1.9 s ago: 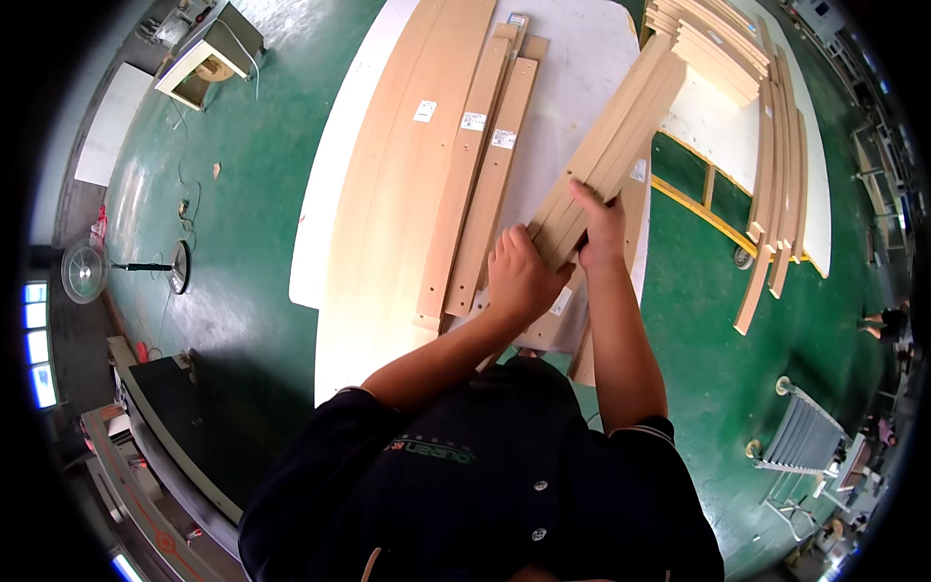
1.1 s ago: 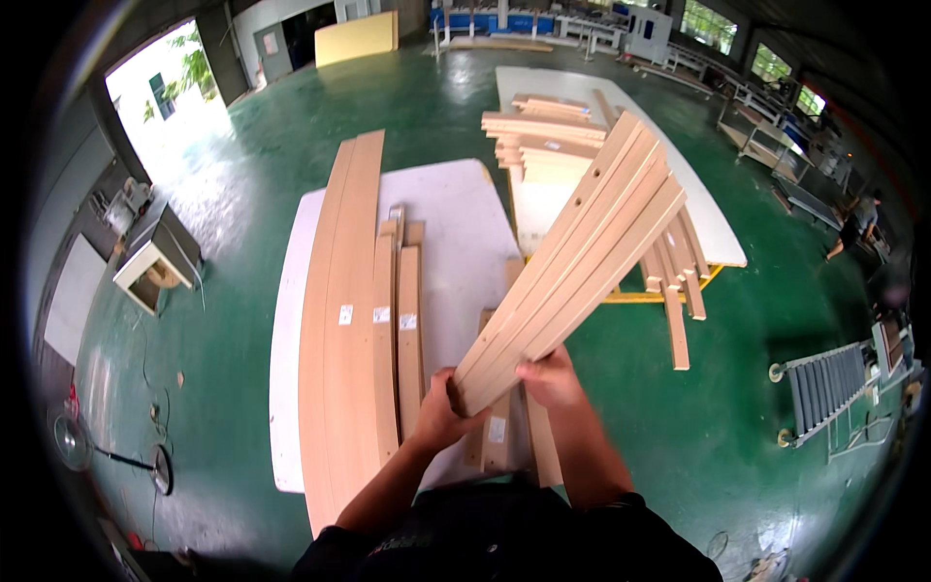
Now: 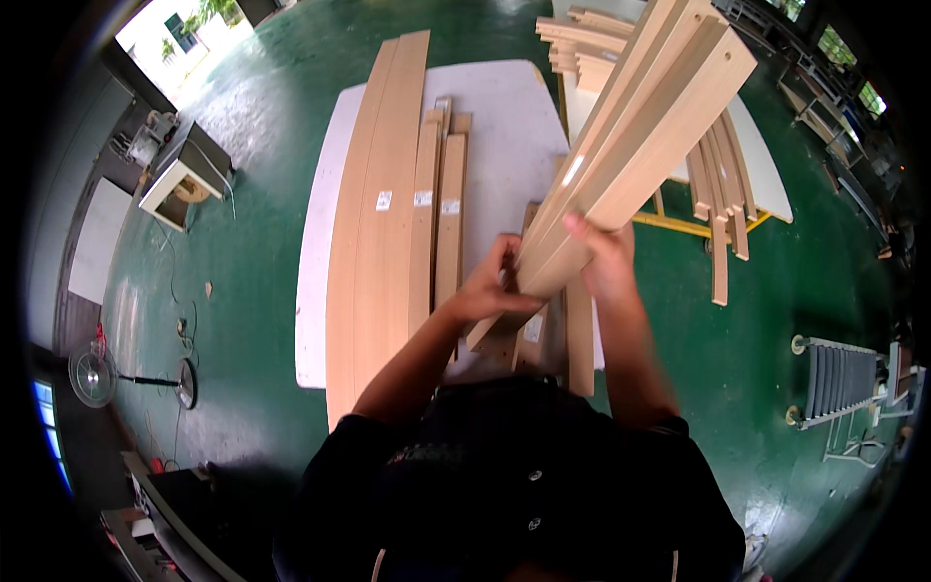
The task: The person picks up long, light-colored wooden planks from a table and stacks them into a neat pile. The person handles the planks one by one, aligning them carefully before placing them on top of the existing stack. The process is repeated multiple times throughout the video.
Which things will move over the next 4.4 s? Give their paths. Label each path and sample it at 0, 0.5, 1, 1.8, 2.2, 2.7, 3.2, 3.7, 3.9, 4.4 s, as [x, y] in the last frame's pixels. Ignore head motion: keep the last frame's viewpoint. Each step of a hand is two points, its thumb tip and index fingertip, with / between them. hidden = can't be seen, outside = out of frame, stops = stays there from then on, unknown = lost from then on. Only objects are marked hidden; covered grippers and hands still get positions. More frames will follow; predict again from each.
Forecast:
bundle of narrow wooden slats: [599, 189] [553, 189] [539, 170] [566, 222] [603, 244] [579, 278] [569, 288] [575, 278] [582, 266] [580, 252]
left hand: [536, 304]/[529, 247] [505, 271]/[527, 268] [471, 257]/[534, 271] [544, 269]/[548, 243] [531, 295]/[515, 245] [492, 341]/[511, 328] [500, 329]/[517, 333] [497, 334]/[515, 332] [484, 350]/[500, 328] [488, 349]/[499, 322]
right hand: [571, 216]/[584, 180] [529, 181]/[597, 167] [522, 179]/[565, 151] [602, 177]/[606, 159] [673, 205]/[644, 176] [682, 212]/[636, 178] [673, 220]/[633, 171] [685, 221]/[630, 176] [674, 221]/[630, 172] [655, 208]/[630, 189]

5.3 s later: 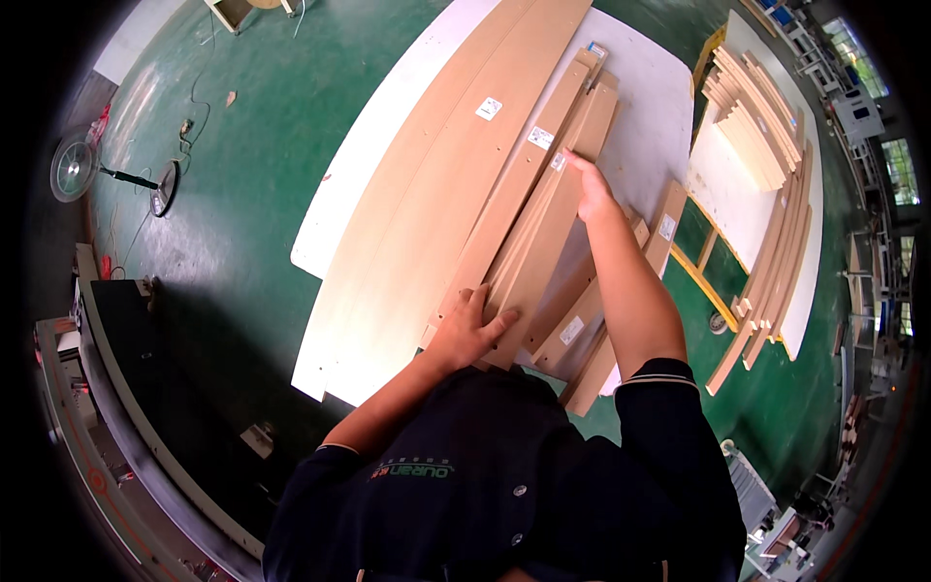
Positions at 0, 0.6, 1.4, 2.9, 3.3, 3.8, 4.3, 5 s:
bundle of narrow wooden slats: [545, 233] [548, 207] [550, 196] [539, 191] [540, 198] [534, 194] [530, 188] [542, 185]
stack of labeled wooden slats: [512, 189] [512, 189] [512, 189] [514, 180] [516, 185] [509, 181] [503, 178] [485, 148]
left hand: [512, 316]/[481, 289] [516, 298]/[491, 277] [511, 292]/[495, 277] [489, 236]/[484, 220] [492, 244]/[485, 228] [485, 247]/[478, 230] [476, 243]/[462, 231] [562, 309]/[545, 277]
right hand: [565, 148]/[560, 155] [558, 150]/[559, 160] [560, 158]/[563, 164] [550, 201]/[546, 200] [555, 214]/[539, 208] [548, 211]/[536, 203] [540, 202]/[531, 194] [611, 321]/[641, 316]

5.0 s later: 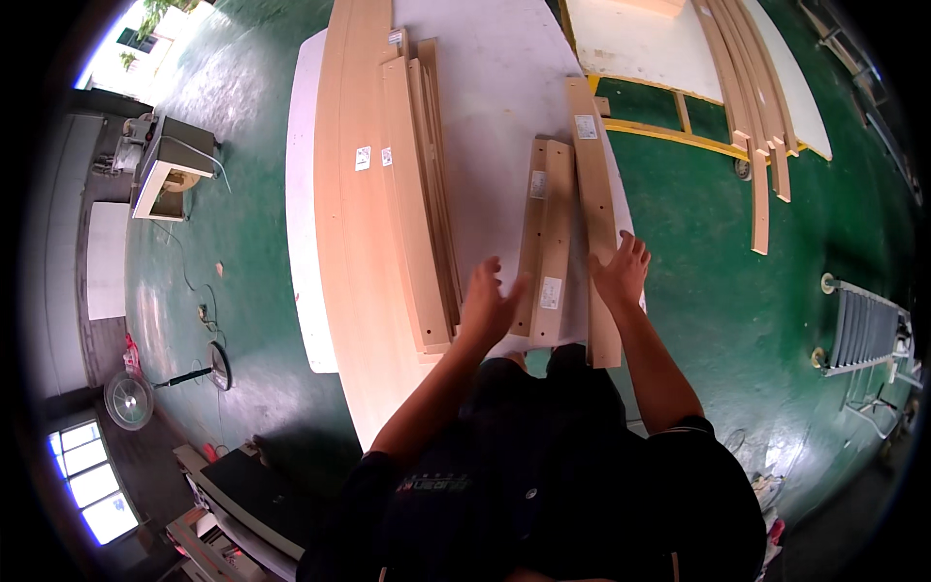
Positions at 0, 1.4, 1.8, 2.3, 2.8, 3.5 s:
bunch of short wooden slats: [545, 240] [377, 197] [388, 203] [391, 212] [379, 197] [379, 197]
thick stack of medium wooden slats: [598, 211] [609, 197] [598, 183] [473, 154] [391, 205] [424, 223]
left hand: [523, 282]/[495, 261] [415, 220]/[384, 223] [418, 211]/[391, 216] [417, 211]/[400, 210] [341, 250]/[363, 237] [378, 244]/[376, 234]
right hand: [595, 256]/[622, 231] [604, 282]/[639, 241] [590, 282]/[625, 237] [463, 257]/[490, 193] [359, 257]/[387, 212] [357, 342]/[352, 307]

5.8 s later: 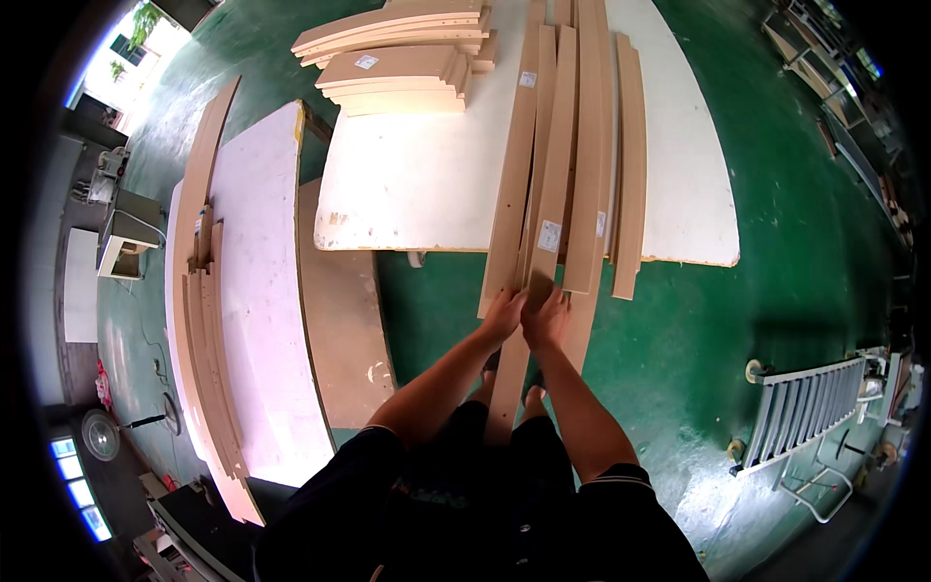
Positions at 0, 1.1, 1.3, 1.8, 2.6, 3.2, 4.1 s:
bundle of long wooden planks: [553, 167] [560, 170] [562, 167] [554, 170] [547, 183] [548, 167] [533, 184]
long narrow wooden plank: [631, 167] [634, 161] [638, 157] [572, 168] [548, 165] [538, 162] [534, 175]
left hand: [525, 289]/[526, 297] [533, 306]/[504, 284] [534, 307]/[505, 285] [516, 300]/[501, 286] [524, 282]/[516, 271] [540, 294]/[505, 277] [529, 279]/[507, 263]
right hand: [527, 299]/[554, 284] [602, 267]/[630, 251] [607, 259]/[632, 245] [539, 320]/[567, 298] [542, 306]/[570, 281] [499, 317]/[529, 305] [506, 316]/[525, 298]

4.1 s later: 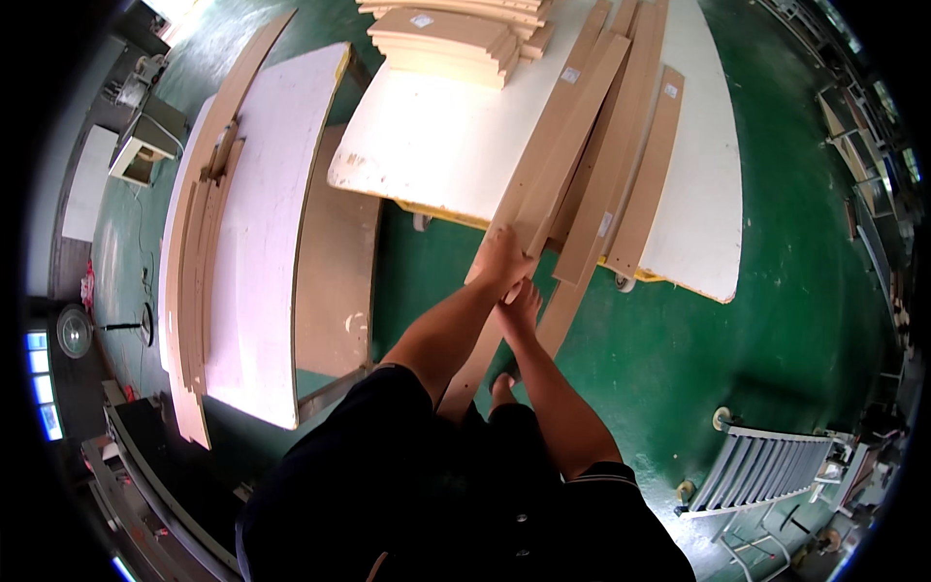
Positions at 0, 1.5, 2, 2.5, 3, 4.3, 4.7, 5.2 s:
bundle of long wooden planks: [550, 163] [543, 152] [523, 185] [484, 257] [530, 355] [418, 549] [281, 522] [192, 454]
long narrow wooden plank: [554, 160] [547, 152] [525, 185] [487, 258] [535, 357] [422, 552] [293, 528] [200, 461]
left hand: [525, 259]/[507, 239] [502, 248]/[494, 251] [457, 307]/[451, 303] [425, 374]/[427, 364] [522, 276]/[538, 287] [403, 543]/[446, 549] [259, 510]/[290, 513] [171, 436]/[188, 431]
right hand: [493, 289]/[517, 278] [508, 217]/[549, 211] [467, 259]/[515, 259] [440, 341]/[460, 322] [490, 497]/[517, 453] outside outside [307, 570]/[311, 531]

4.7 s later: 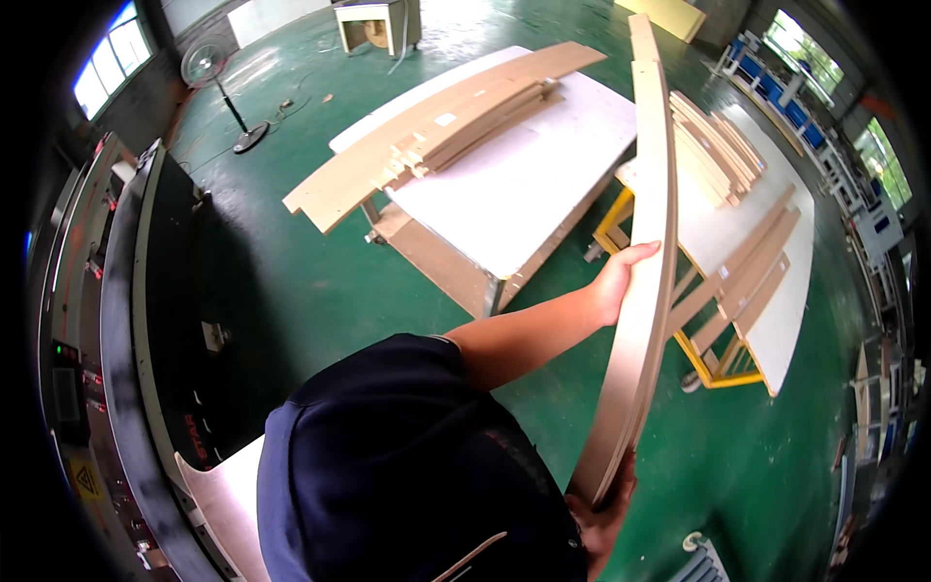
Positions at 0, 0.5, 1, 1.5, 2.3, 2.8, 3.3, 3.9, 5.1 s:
bundle of long wooden planks: [649, 269] [487, 176] [410, 157] [379, 126] [330, 164] [349, 151] [366, 141] [376, 133] [415, 127]
long narrow wooden plank: [646, 284] [487, 189] [410, 166] [377, 132] [326, 170] [344, 156] [361, 145] [372, 136] [415, 127]
left hand: [656, 241]/[673, 263] [491, 145]/[512, 163] [427, 119]/[445, 134] [409, 99]/[427, 113] [361, 133]/[375, 147] [382, 127]/[396, 144] [409, 119]/[414, 135] [407, 117]/[413, 132] [416, 136]/[418, 136]
right hand: [565, 500]/[634, 453] [457, 404]/[520, 353] [361, 274]/[420, 252] [301, 191]/[360, 190] [256, 230]/[299, 230] [263, 199]/[304, 203] [285, 166]/[321, 176] [314, 159]/[349, 162] [347, 172]/[383, 172]

